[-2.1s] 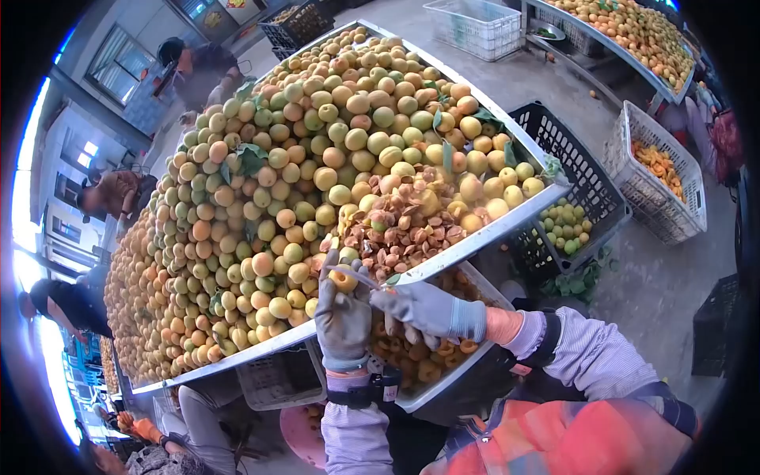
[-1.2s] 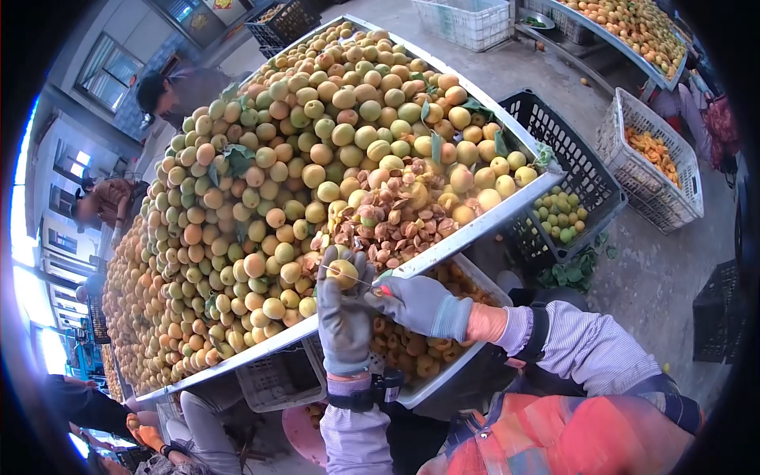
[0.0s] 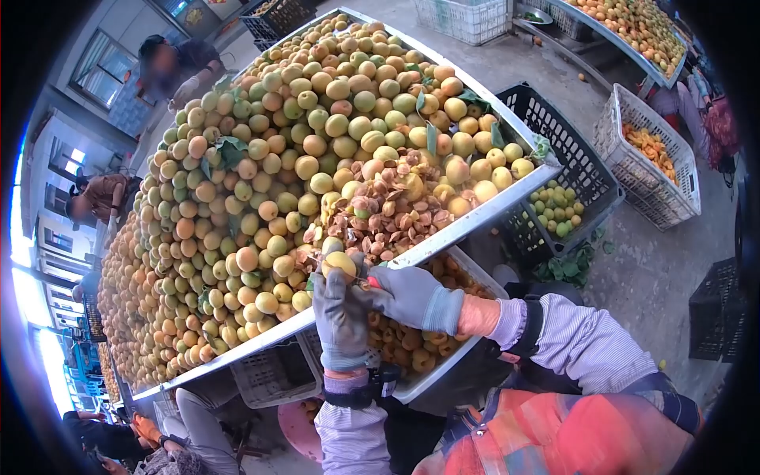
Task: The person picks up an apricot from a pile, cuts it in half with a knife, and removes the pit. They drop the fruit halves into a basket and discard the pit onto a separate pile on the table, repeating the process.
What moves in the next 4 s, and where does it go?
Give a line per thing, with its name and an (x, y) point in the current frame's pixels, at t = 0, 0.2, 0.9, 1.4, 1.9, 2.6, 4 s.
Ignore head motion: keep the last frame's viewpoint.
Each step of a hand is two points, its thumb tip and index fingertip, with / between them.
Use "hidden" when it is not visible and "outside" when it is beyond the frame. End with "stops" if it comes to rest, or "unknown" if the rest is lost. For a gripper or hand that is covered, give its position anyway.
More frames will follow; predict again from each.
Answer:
red-handled knife: (370, 281) (371, 282) (351, 276) (369, 233) (366, 240) (378, 229) (389, 227)
yellow apricot: (338, 267) (341, 268) (327, 263) (323, 266) (339, 271) (340, 263) hidden
left hand: (331, 273)/(341, 255) (320, 274)/(343, 254) (312, 276)/(337, 253) (325, 275)/(312, 248) (327, 286)/(326, 247) (310, 282)/(319, 247) (261, 268)/(235, 249)
right hand: (360, 294)/(377, 288) (358, 295)/(375, 287) (342, 289)/(357, 310) (365, 258)/(361, 240) (363, 240)/(357, 259) (363, 234)/(367, 258) (372, 236)/(387, 253)

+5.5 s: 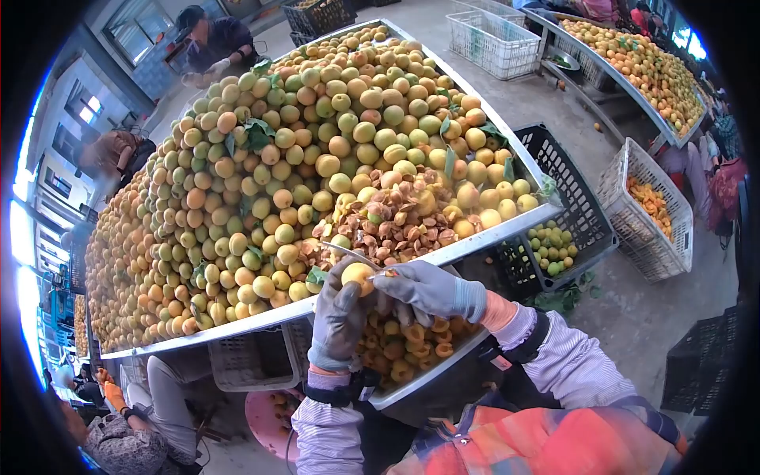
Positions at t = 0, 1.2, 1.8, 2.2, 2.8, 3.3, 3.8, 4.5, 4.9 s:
red-handled knife: (380, 270) (392, 271) (383, 285) (379, 286) (377, 291) (374, 292) (373, 292) (379, 291) (383, 284)
orange apricot: (357, 279) (344, 278) (339, 273) (339, 271) (347, 272) (345, 273) (341, 272) (350, 274) (356, 270)
left hand: (350, 284)/(358, 258) (331, 282)/(348, 257) (341, 287)/(331, 252) (343, 284)/(333, 252) (333, 281)/(348, 254) (335, 279)/(343, 253) (352, 280)/(337, 255) (339, 273)/(358, 265) (352, 266)/(357, 259)
right hand: (377, 281)/(386, 304) (401, 253)/(403, 310) (372, 293)/(379, 309) (370, 296)/(384, 311) (367, 301)/(380, 303) (365, 302)/(373, 305) (366, 304)/(373, 304) (377, 304)/(368, 300) (382, 295)/(389, 297)

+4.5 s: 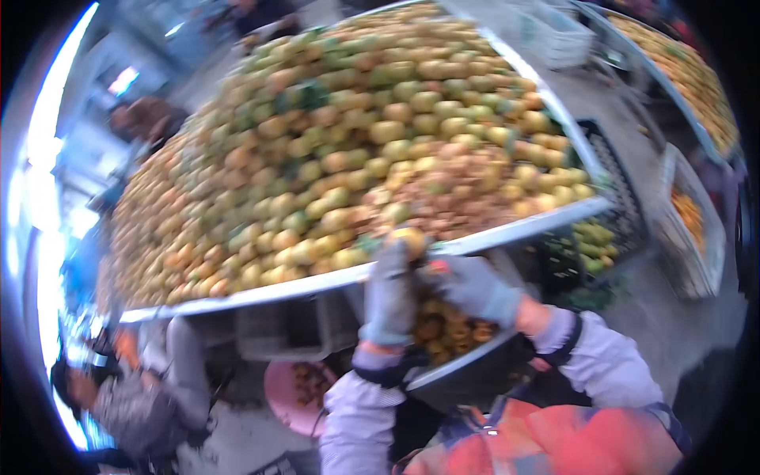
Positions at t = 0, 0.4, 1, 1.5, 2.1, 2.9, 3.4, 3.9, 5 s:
red-handled knife: (435, 265) (440, 258) hidden hidden (470, 223) (464, 225) (456, 251) (446, 245) (445, 249)
orange apricot: (407, 243) (410, 241) hidden hidden (423, 252) (436, 261) (370, 262) (408, 272) (434, 276)
left hand: (398, 241)/(418, 234) (412, 235)/(415, 228) (414, 232)/(424, 227) (403, 235)/(417, 231) (440, 261)/(414, 228) (387, 246)/(428, 236) (338, 246)/(379, 232) (379, 250)/(411, 257) (429, 268)/(429, 260)
right hand: (432, 278)/(422, 274) (438, 268)/(444, 272) (462, 263)/(456, 247) (460, 282)/(445, 252) (462, 258)/(451, 256) (459, 235)/(441, 251) (431, 269)/(456, 269) (418, 274)/(445, 262) (438, 268)/(447, 254)

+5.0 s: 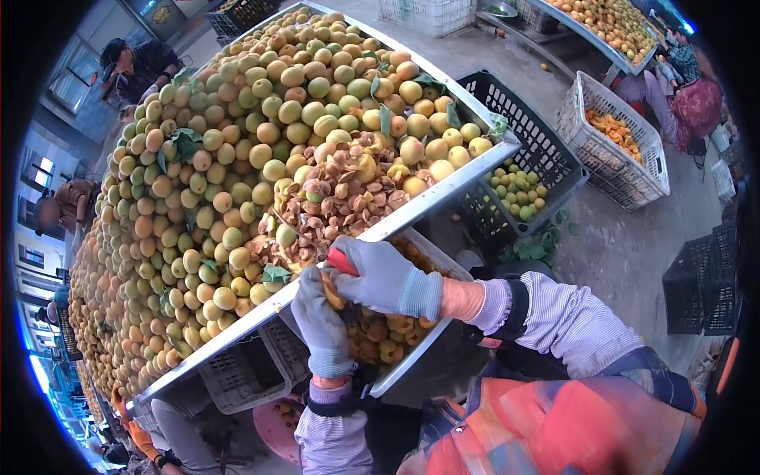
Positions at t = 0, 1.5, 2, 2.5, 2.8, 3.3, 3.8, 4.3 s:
red-handled knife: (335, 256) (358, 183) (397, 169) (450, 174) (462, 177) (446, 177) (401, 175) (364, 190)
orange apricot: (331, 289) (336, 306) hidden hidden hidden hidden hidden hidden
left hand: (320, 283)/(324, 272) (346, 311)/(349, 287) (451, 317)/(452, 292) (408, 295)/(409, 280) (365, 256)/(359, 236) (338, 282)/(328, 269) (325, 316)/(326, 305) (235, 310)/(211, 281)
right hand: (333, 279)/(341, 261) (338, 186)/(340, 195) (396, 148)/(367, 155) (453, 131)/(434, 134) (486, 129)/(464, 132) (443, 128)/(420, 139) (399, 144)/(371, 164) (346, 174)/(337, 198)

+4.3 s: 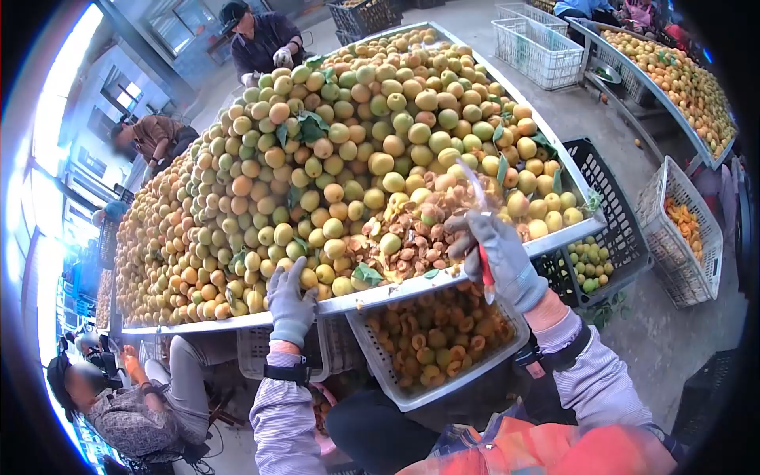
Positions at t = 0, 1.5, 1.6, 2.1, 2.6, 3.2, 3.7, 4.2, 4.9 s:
red-handled knife: (483, 232) (428, 289) (426, 292) (429, 291) (425, 295) (424, 301) stops
yellow-green apricot: (286, 266) (388, 275) (388, 275) (389, 277) (391, 277) (407, 278) (404, 281) (399, 281) (406, 284)
left hand: (313, 292)/(301, 259) (389, 296)/(374, 248) (388, 293)/(376, 247) (389, 291)/(375, 251) (393, 288)/(381, 249) (398, 287)/(415, 256) (385, 278)/(409, 262) (392, 281)/(397, 265) (397, 280)/(413, 285)
right hand: (476, 215)/(457, 230) (418, 297)/(426, 310) (417, 301)/(426, 306) (420, 298)/(428, 312) (417, 305)/(425, 313) (418, 313)/(415, 294) (412, 308)/(419, 300) (412, 313)/(415, 296) (414, 310)/(418, 294)

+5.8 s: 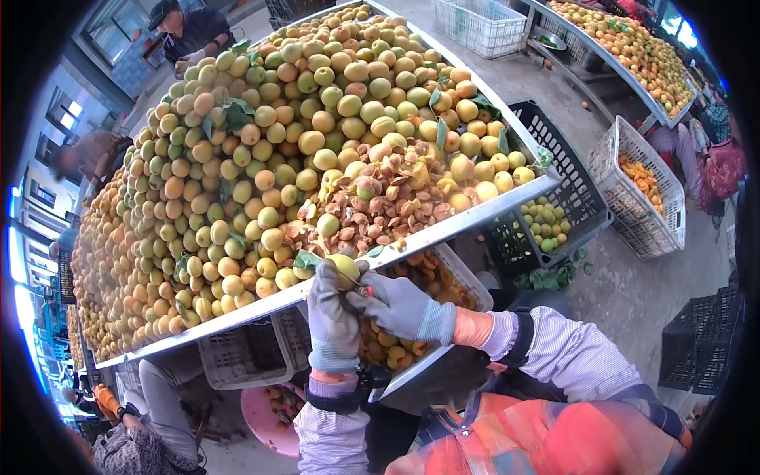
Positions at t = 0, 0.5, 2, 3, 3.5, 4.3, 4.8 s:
red-handled knife: (363, 289) (391, 250) (373, 262) (378, 247) (449, 196) (389, 257) (428, 216)
yellow-green apricot: (341, 271) (349, 272) (325, 286) (353, 267) (395, 282) (411, 291) (420, 297)
left hand: (320, 267)/(346, 255) (352, 275)/(336, 252) (368, 292)/(302, 261) (361, 277)/(344, 253) (399, 286)/(395, 261) (419, 302)/(419, 292) (428, 303)/(417, 273)
right hand: (352, 299)/(360, 293) (377, 241)/(376, 262) (352, 271)/(356, 285) (358, 258)/(373, 263) (429, 194)/(402, 215) (360, 274)/(368, 275) (408, 192)/(399, 217)

